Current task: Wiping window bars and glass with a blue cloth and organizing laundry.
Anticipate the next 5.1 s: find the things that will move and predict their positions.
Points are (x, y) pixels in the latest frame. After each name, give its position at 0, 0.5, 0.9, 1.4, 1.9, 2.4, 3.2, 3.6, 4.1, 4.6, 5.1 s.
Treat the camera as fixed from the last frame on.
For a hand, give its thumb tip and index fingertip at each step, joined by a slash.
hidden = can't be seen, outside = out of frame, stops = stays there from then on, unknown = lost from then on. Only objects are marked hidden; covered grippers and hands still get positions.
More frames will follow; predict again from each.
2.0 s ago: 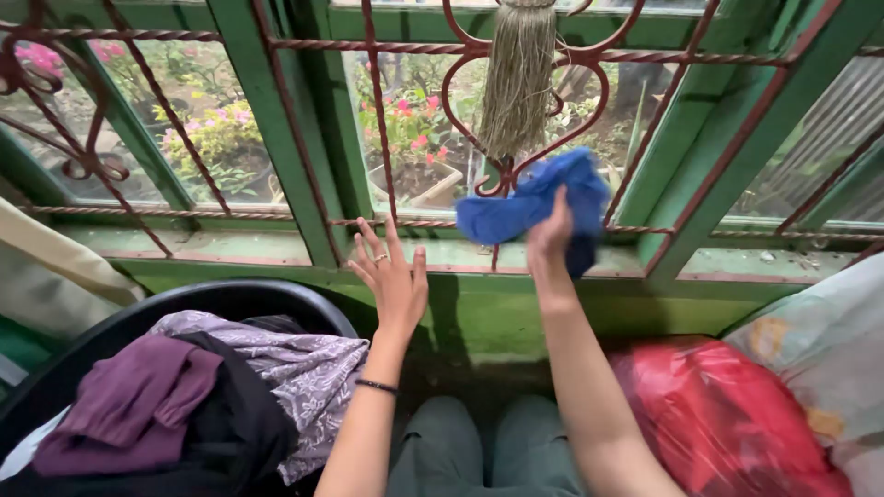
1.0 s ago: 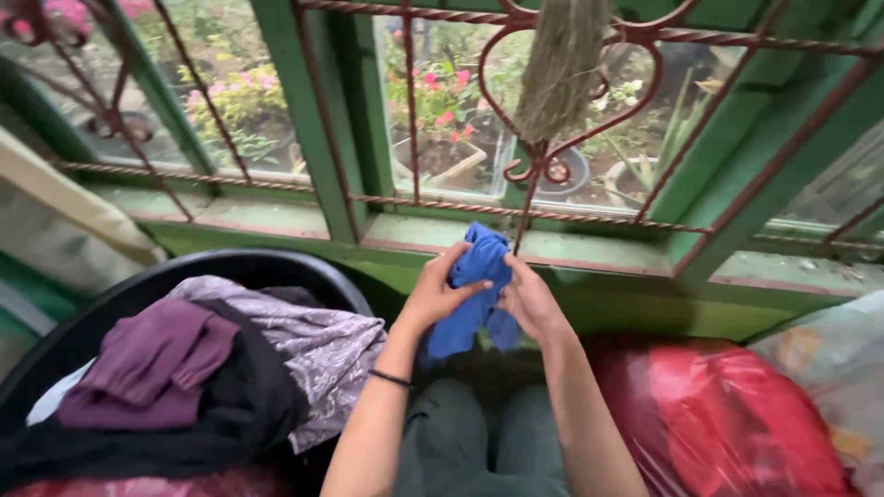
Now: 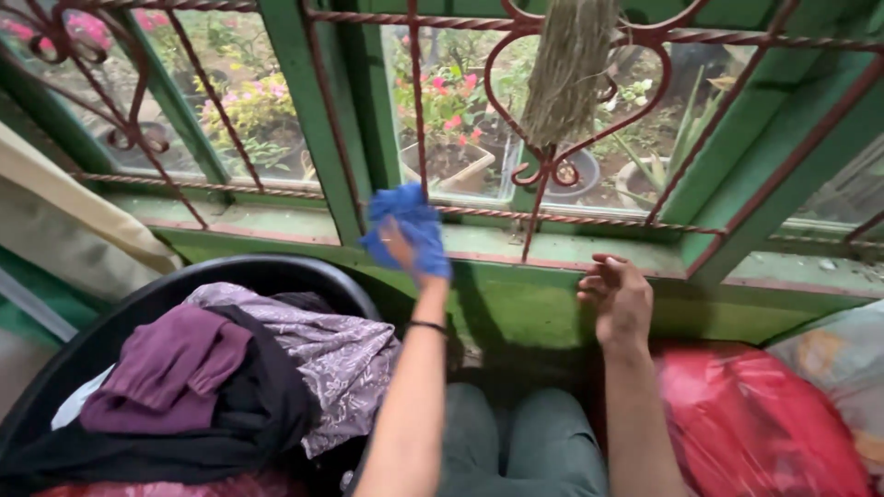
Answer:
blue cloth: (407, 228) (508, 294) (588, 240) (431, 256) (703, 303) (582, 300) (581, 285) (578, 271) (557, 280) (588, 290) (516, 308)
left hand: (421, 218)/(402, 209) (491, 248)/(472, 217) (464, 258)/(426, 222) (442, 271)/(401, 252) (499, 288)/(469, 250) (553, 295)/(554, 266) (506, 279)/(494, 242) (500, 285)/(485, 244) (496, 290)/(481, 248) (497, 282)/(476, 247) (496, 293)/(480, 252)
right hand: (614, 260)/(599, 256) (513, 281)/(523, 242) (631, 255)/(625, 233) (452, 287)/(436, 263) (712, 310)/(733, 294) (610, 275)/(638, 259) (601, 250)/(608, 235) (598, 240)/(637, 229) (552, 252)/(550, 228) (602, 257)/(598, 237) (535, 302)/(521, 279)

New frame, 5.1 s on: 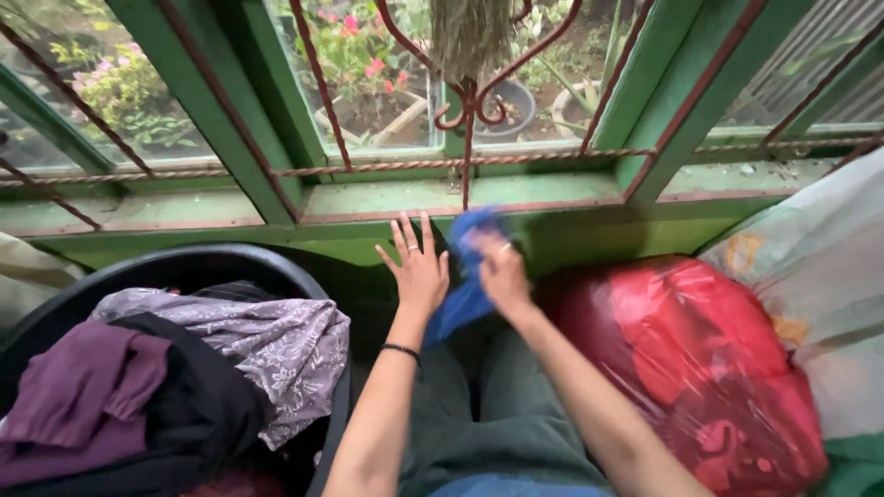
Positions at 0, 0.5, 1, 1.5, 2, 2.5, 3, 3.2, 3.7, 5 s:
blue cloth: (470, 269) (393, 251) (344, 212) (393, 220) (395, 217) (433, 229) (481, 261) (513, 254) (537, 194) (536, 225)
left hand: (446, 254)/(421, 213) (376, 235)/(348, 205) (346, 208)/(341, 179) (423, 208)/(430, 182) (416, 192)/(422, 158) (430, 214)/(444, 200) (468, 239)/(473, 216) (464, 226)/(470, 211) (422, 228)/(430, 223) (421, 234)/(417, 220)
right hand: (489, 259)/(470, 236) (424, 221)/(397, 213) (489, 215)/(468, 220) (550, 223)/(525, 231) (557, 232)/(532, 239) (548, 237)/(525, 244) (511, 262)/(523, 219) (537, 219)/(567, 197) (536, 185)/(535, 164) (542, 198)/(546, 180)

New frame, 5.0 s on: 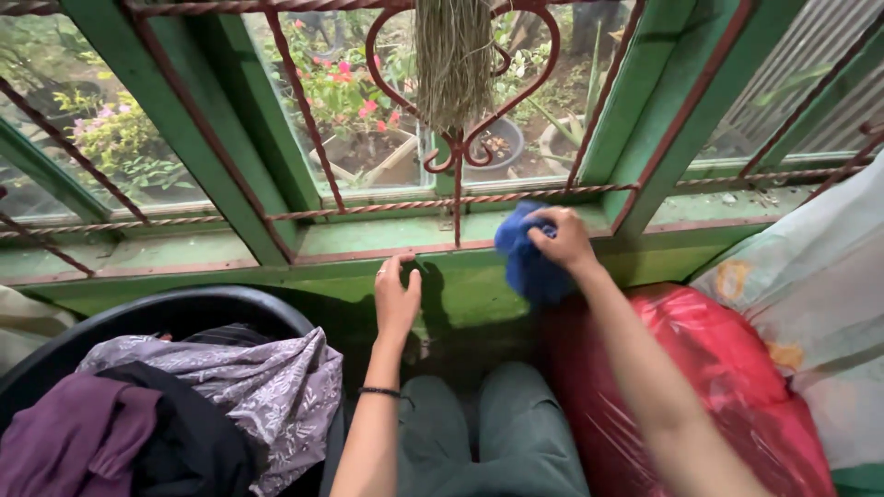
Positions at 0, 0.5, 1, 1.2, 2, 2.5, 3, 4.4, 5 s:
blue cloth: (530, 255) (515, 264) (431, 328) (429, 276) (448, 314) (562, 249) (501, 270) (446, 274) (463, 312)
left hand: (414, 271)/(410, 258) (421, 280)/(395, 246) (412, 296)/(383, 250) (405, 294)/(370, 254) (410, 297)/(372, 258) (414, 297)/(379, 260) (415, 300)/(385, 262) (413, 300)/(379, 266) (413, 303)/(378, 269)
right hand: (534, 229)/(537, 211) (516, 249)/(523, 223) (428, 303)/(415, 278) (447, 271)/(423, 251) (468, 297)/(458, 291) (519, 219)/(525, 198) (473, 283)/(453, 270) (464, 257)/(459, 225) (465, 269)/(458, 267)

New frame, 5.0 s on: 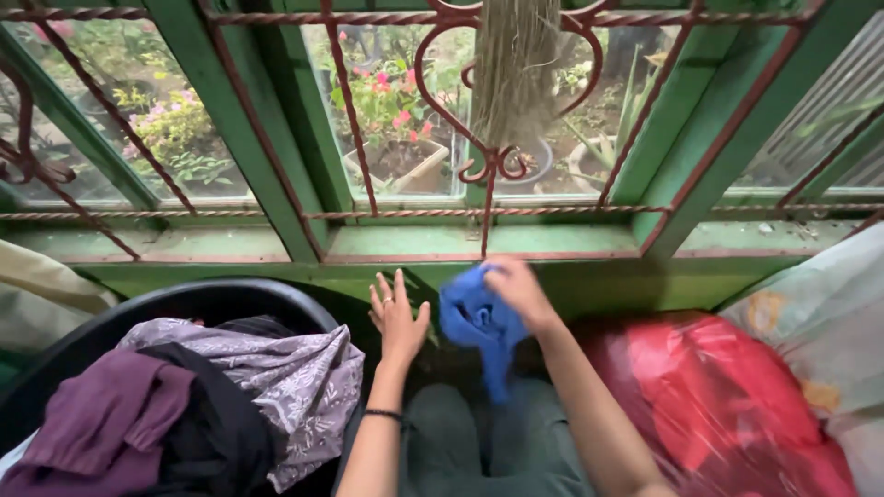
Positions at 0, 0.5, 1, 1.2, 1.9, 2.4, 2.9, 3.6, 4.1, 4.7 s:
blue cloth: (481, 318) (488, 255) (498, 304) (490, 303) (477, 272) (501, 264) (483, 288) (468, 301) (475, 279) (477, 296)
left hand: (430, 305)/(398, 268) (424, 292)/(416, 263) (480, 289)/(478, 277) (495, 253)/(504, 240) (447, 235)/(439, 200) (448, 239)/(434, 199) (447, 241)/(434, 199) (441, 245)/(432, 202) (426, 236)/(427, 190) (442, 253)/(427, 196)
right hand: (485, 275)/(478, 273) (522, 222)/(503, 210) (549, 251)/(545, 239) (512, 267)/(493, 249) (457, 210)/(461, 175) (521, 201)/(515, 191) (462, 203)/(469, 187) (471, 197)/(476, 185) (460, 201)/(460, 196) (457, 237)/(458, 239)

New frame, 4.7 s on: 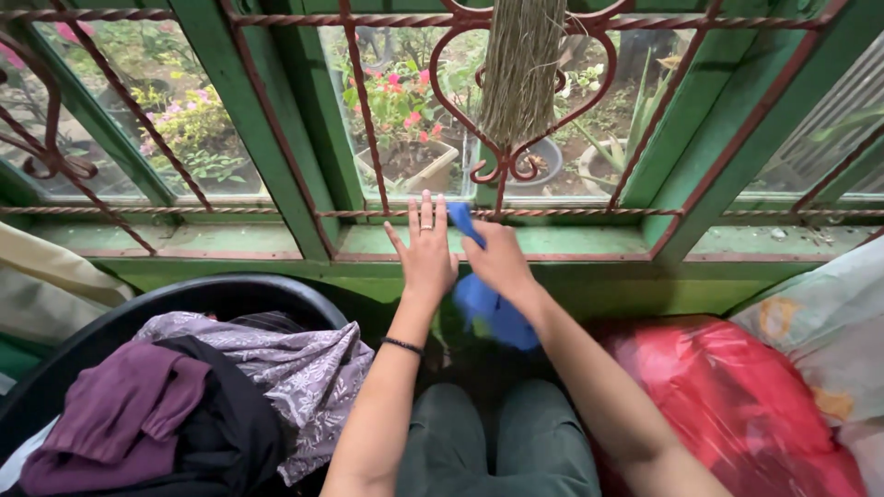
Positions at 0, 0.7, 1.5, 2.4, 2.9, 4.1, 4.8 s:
blue cloth: (486, 297) (522, 297) (529, 300) (520, 288) (518, 283) (525, 294) (488, 300)
right hand: (467, 238)/(468, 239) (518, 194)/(521, 196) (516, 196)/(521, 198) (514, 204)/(515, 185) (511, 191)/(519, 184) (520, 208)/(524, 201) (472, 209)/(481, 206)

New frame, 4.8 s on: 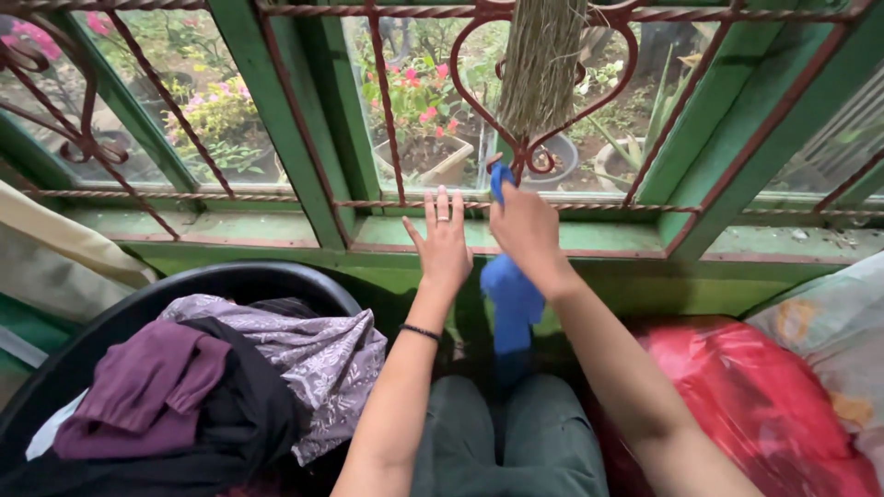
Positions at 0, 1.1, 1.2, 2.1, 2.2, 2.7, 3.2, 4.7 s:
blue cloth: (508, 287) (512, 290) (528, 280) (538, 264) (559, 263) (610, 238) (672, 225) (619, 213)
beige curtain tassel: (539, 66) (539, 66) (539, 66) (539, 66) (539, 66) (539, 66) (539, 66) outside
left hand: (459, 244)/(456, 194) (458, 240)/(456, 192) (459, 239)/(455, 191) (466, 246)/(457, 191) (466, 248)/(457, 192) (461, 245)/(454, 192) (477, 177)/(442, 118) outside
right hand: (496, 198)/(504, 196) (497, 204)/(506, 206) (524, 174)/(533, 180) (525, 178)/(539, 164) (579, 163)/(591, 147) (687, 70)/(697, 54) (734, 72)/(743, 60) outside

